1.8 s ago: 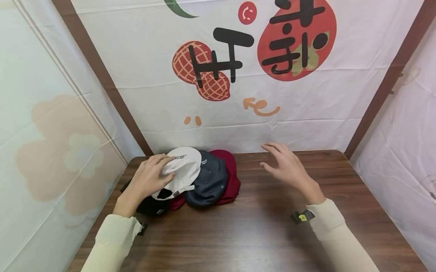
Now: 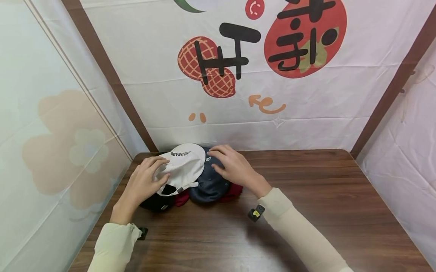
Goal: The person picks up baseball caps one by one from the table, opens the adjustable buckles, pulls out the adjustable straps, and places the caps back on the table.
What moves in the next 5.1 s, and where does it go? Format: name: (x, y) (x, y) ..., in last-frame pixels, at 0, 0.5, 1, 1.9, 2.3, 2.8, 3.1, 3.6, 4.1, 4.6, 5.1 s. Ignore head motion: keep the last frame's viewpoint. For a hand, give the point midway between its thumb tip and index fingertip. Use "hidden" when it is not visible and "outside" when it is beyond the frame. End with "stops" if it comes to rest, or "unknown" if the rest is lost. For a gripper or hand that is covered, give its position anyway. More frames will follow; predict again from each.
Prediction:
white baseball cap: (182, 168) (182, 168) (182, 168) (181, 168) (180, 169) (179, 172) (180, 173) (185, 173) (193, 171) (203, 170) (214, 170)
left hand: (161, 168) (160, 169) (161, 168) (163, 165) (164, 164) (164, 161) (164, 160) (168, 156) (175, 153) (184, 151) (195, 151)
right hand: (200, 160) (189, 163) (181, 165) (180, 166) (181, 164) (181, 159) (183, 158) (186, 154) (193, 150) (204, 147) (215, 147)

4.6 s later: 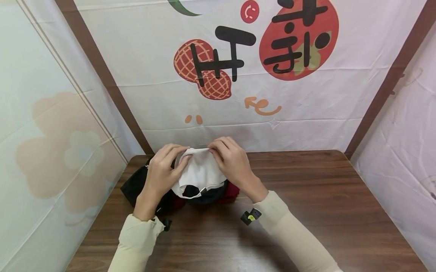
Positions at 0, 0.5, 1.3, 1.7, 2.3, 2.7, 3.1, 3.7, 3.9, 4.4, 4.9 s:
white baseball cap: (200, 172) (211, 171) (225, 172) (227, 171) (232, 170) (235, 170) (239, 170) (246, 169) stops
left hand: (181, 153) (192, 152) (205, 154) (206, 153) (211, 153) (213, 155) (214, 157) (213, 167) (216, 171) (224, 173) (219, 170)
right hand: (200, 149) (212, 148) (226, 147) (229, 146) (234, 143) (238, 143) (241, 145) (249, 145) (251, 146) (253, 147) (253, 149)

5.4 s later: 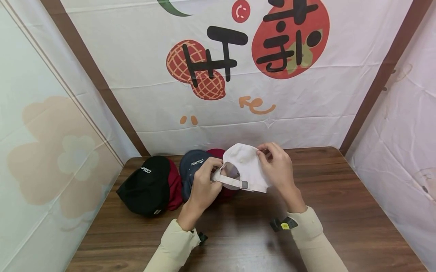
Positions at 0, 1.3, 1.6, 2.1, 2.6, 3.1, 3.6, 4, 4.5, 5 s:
white baseball cap: (245, 167) (240, 170) (241, 167) (246, 169) (244, 192) (245, 194) (245, 197) (245, 197) (246, 199) (248, 193)
left hand: (214, 167) (209, 162) (211, 162) (221, 160) (221, 163) (221, 164) (222, 166) (223, 167) (225, 165) (230, 161)
right hand: (249, 150) (227, 190) (239, 177) (249, 165) (252, 162) (257, 168) (257, 166) (253, 164) (252, 163) (254, 157)

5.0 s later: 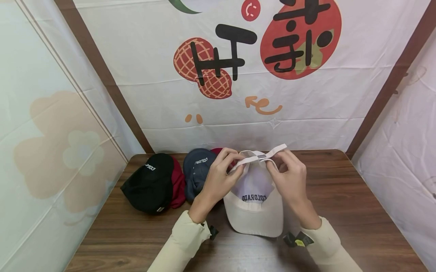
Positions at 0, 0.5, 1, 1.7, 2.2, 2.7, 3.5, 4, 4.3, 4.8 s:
left hand: (235, 162) (248, 154) (253, 149) (248, 150) (247, 150) (246, 150) (245, 147) (247, 153) stops
right hand: (260, 158) (257, 152) (254, 150) (253, 153) (254, 153) unknown

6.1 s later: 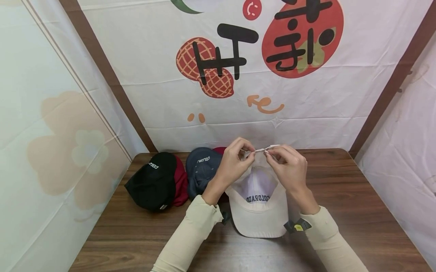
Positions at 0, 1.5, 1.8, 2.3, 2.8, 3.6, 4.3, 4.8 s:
right hand: (258, 152) (257, 155) (258, 155) (258, 155) (260, 154) (263, 154) (268, 153) (268, 153)

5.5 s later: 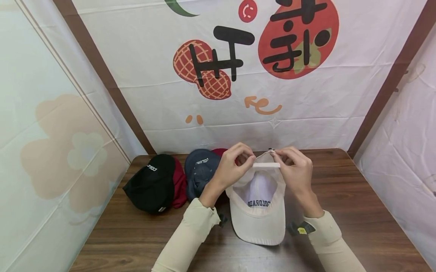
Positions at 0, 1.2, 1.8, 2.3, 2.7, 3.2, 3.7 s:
white baseball cap: (257, 199) (255, 200) (252, 194) (252, 189) (249, 183) (248, 181) (251, 180)
left hand: (245, 158) (242, 155) (236, 149) (233, 145) (229, 142) stops
right hand: (264, 153) (259, 158) (258, 166) (258, 172) (261, 176) (260, 182) (265, 179)

